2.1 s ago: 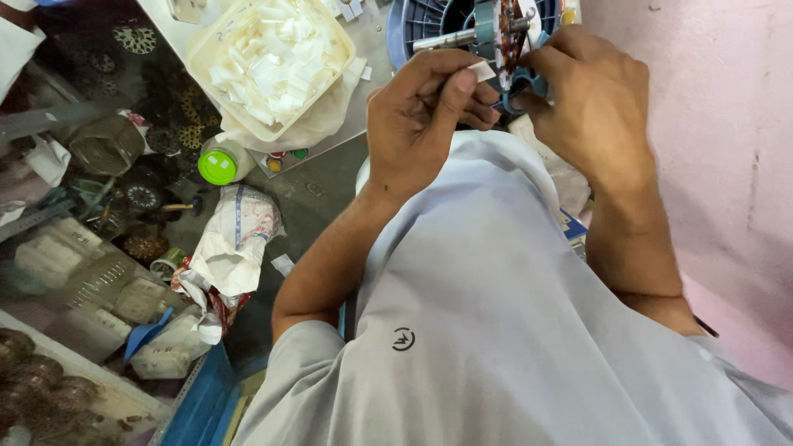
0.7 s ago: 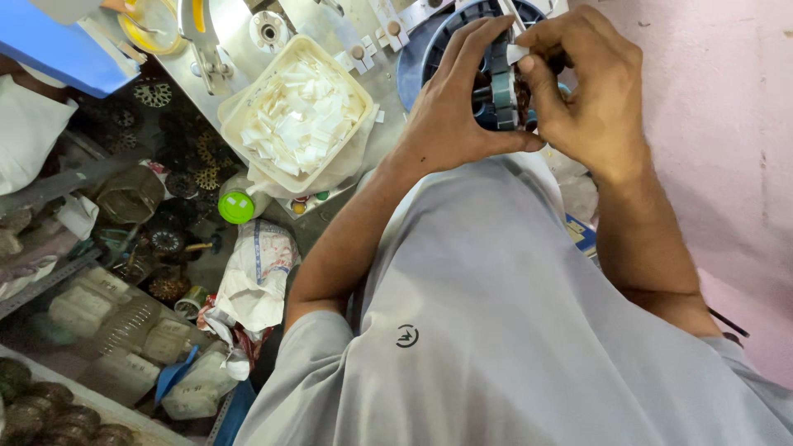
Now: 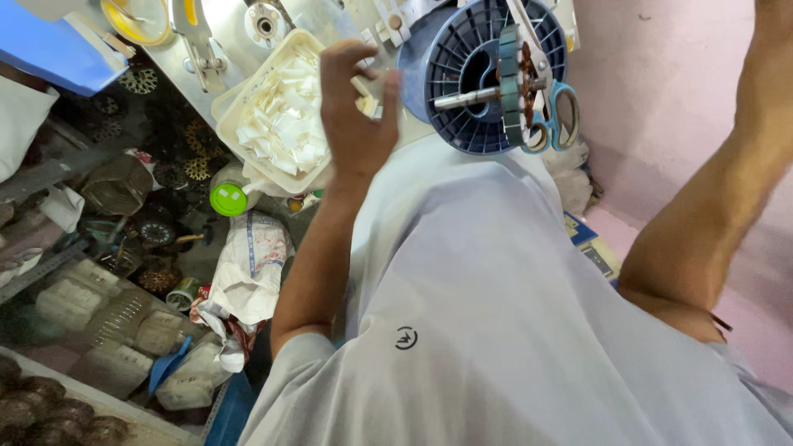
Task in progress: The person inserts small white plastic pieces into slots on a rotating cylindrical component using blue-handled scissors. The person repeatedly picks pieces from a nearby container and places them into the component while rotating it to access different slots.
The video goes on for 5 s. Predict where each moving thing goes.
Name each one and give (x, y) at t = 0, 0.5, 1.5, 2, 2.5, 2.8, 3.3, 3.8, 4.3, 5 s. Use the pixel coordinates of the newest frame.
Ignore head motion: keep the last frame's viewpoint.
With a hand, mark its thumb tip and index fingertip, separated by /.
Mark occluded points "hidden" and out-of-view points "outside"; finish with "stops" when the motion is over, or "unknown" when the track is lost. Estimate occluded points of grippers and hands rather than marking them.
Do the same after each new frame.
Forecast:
blue-handled scissors: (543, 77) (544, 97) (570, 188) (530, 178) (530, 174) (532, 177) (584, 85) (548, 58) stops
small white plastic piece: hidden hidden (431, 102) (497, 120) (499, 117) (504, 120) (508, 133) (528, 144) (587, 164) (539, 105)
left hand: (396, 74)/(373, 47) (311, 105)/(302, 110) (434, 113)/(429, 99) (508, 125)/(500, 106) (507, 125)/(500, 109) (509, 128)/(504, 117) (522, 151)/(513, 120) (509, 149)/(508, 132) (579, 174)/(581, 167) (518, 124)/(502, 102)
right hand: (664, 55)/(666, 43) (544, 138)/(567, 116) (574, 278)/(549, 212) (532, 258)/(527, 224) (532, 257)/(531, 226) (536, 263)/(532, 229) (572, 147)/(600, 128) (561, 150)/(574, 132) (588, 171)/(599, 158) (556, 109)/(552, 95)

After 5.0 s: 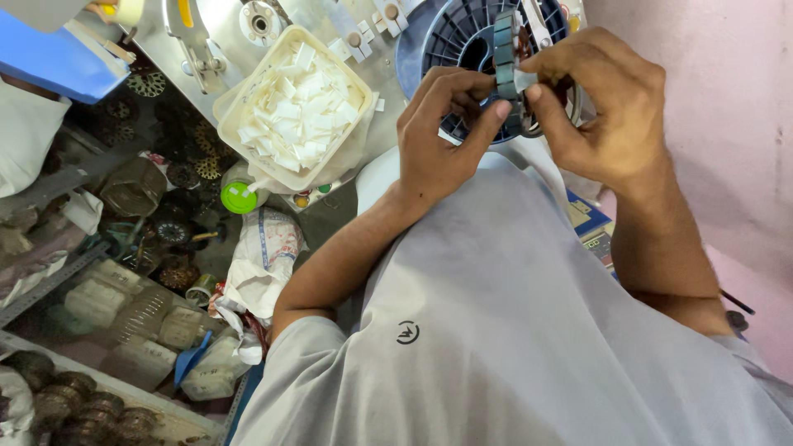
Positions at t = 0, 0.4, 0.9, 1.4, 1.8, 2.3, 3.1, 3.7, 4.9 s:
blue-handled scissors: (541, 35) (541, 35) (541, 35) (541, 35) (570, 57) (596, 79) (526, 154) (521, 147) (544, 73)
copper-wound motor stator with shaft: (509, 62) (495, 55) (495, 71) (508, 83) (532, 106) stops
small white plastic piece: (524, 79) (510, 71) hidden hidden hidden hidden hidden hidden hidden
small white plastic piece: hidden hidden hidden hidden hidden (309, 127) (384, 95) (469, 102) (518, 109)
left hand: (505, 101)/(487, 79) (495, 98)/(484, 76) (479, 92)/(484, 74) (497, 95)/(488, 73) (329, 124)/(309, 103) (316, 116)/(313, 120) (397, 92)/(403, 85) (464, 100)/(463, 90) (502, 133)/(505, 103)
right hand: (543, 83)/(537, 68) (515, 73)/(515, 56) (520, 78)/(526, 64) (529, 83)/(532, 77) (573, 114)/(591, 93) (590, 125)/(604, 102) (532, 253)/(521, 205) (515, 231)/(518, 201) (561, 97)/(566, 79)

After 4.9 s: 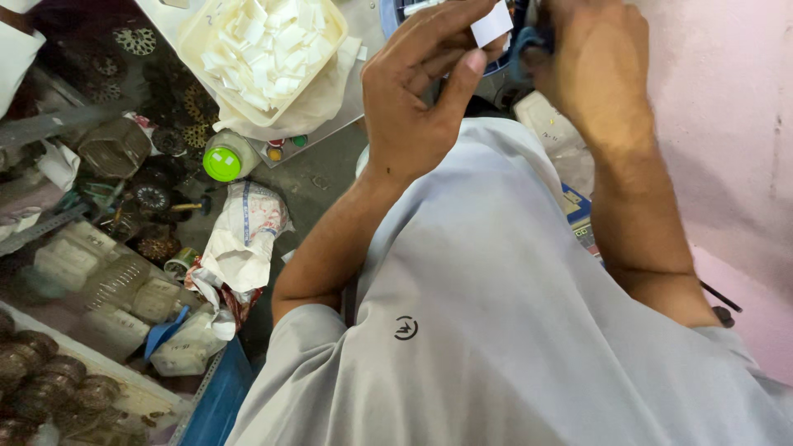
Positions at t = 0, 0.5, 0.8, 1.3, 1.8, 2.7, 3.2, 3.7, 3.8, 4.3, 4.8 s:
blue-handled scissors: (530, 31) outside outside outside outside outside outside (555, 12) (559, 15) (594, 73) (514, 125)
copper-wound motor stator with shaft: outside outside outside outside outside (498, 1) (514, 10) stops
small white plastic piece: (491, 24) (512, 68) (536, 76) (516, 68) outside hidden hidden hidden hidden hidden hidden
left hand: (475, 52)/(478, 16) (507, 69)/(517, 44) (525, 75)/(521, 59) (499, 82)/(502, 75) (520, 67)/outside (476, 16)/outside (445, 31)/outside (322, 32)/(310, 30) (316, 30)/(308, 27) (310, 18)/(305, 7) (445, 11)/(436, 8)
right hand: (542, 41)/(548, 18) (523, 58)/(527, 59) (556, 62)/(557, 64) (521, 66)/(540, 45) outside outside (538, 15)/(532, 2) (544, 62)/(572, 25) (545, 70)/(579, 30) (569, 106)/(592, 90) (496, 199)/(502, 163)

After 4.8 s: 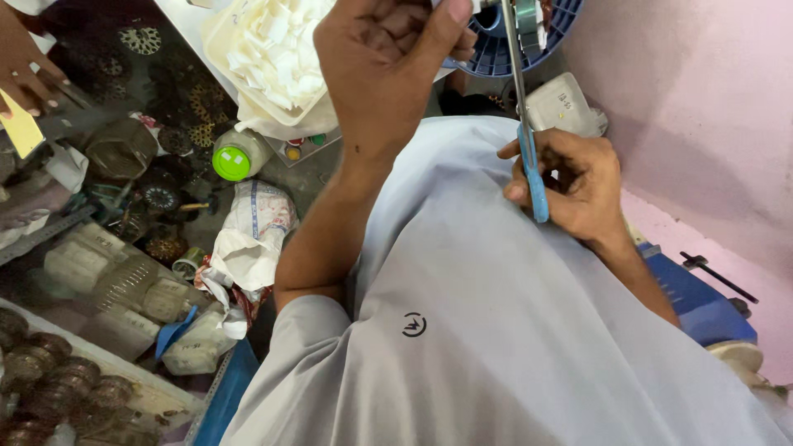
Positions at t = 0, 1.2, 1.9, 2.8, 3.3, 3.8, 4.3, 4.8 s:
blue-handled scissors: (523, 118) (521, 119) outside outside stops
copper-wound motor stator with shaft: (529, 17) (529, 17) (529, 17) (529, 17) (529, 17) (522, 14) outside (525, 11)
small white plastic piece: (456, 5) (457, 9) (496, 58) (565, 60) (549, 19) outside outside hidden
left hand: (453, 3)/outside (468, 0)/(460, 5) (486, 44)/(488, 30) (552, 73)/(555, 55) (536, 51)/(545, 21) (548, 63)/outside (527, 37)/outside (500, 24)/outside
right hand: (505, 193)/(511, 157) (505, 187)/(514, 163) (539, 52)/(552, 23) (573, 70)/(588, 58) (556, 29)/outside outside (549, 10)/outside (538, 11)/outside

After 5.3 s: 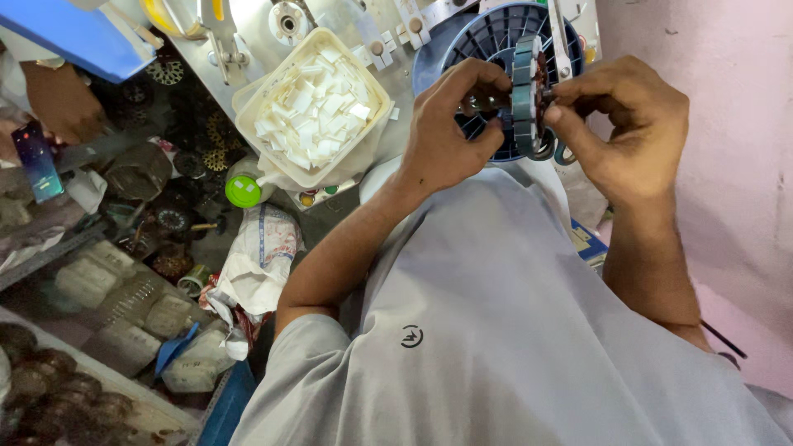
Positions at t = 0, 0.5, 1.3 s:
blue-handled scissors: (563, 67) (562, 77) outside
copper-wound motor stator with shaft: (528, 97) (519, 94) (566, 77)
left hand: (493, 122)/(497, 88) (498, 123)/(506, 98) (570, 112)/(574, 98)
right hand: (553, 112)/(568, 90) (576, 128)/(596, 72) (562, 27)/outside

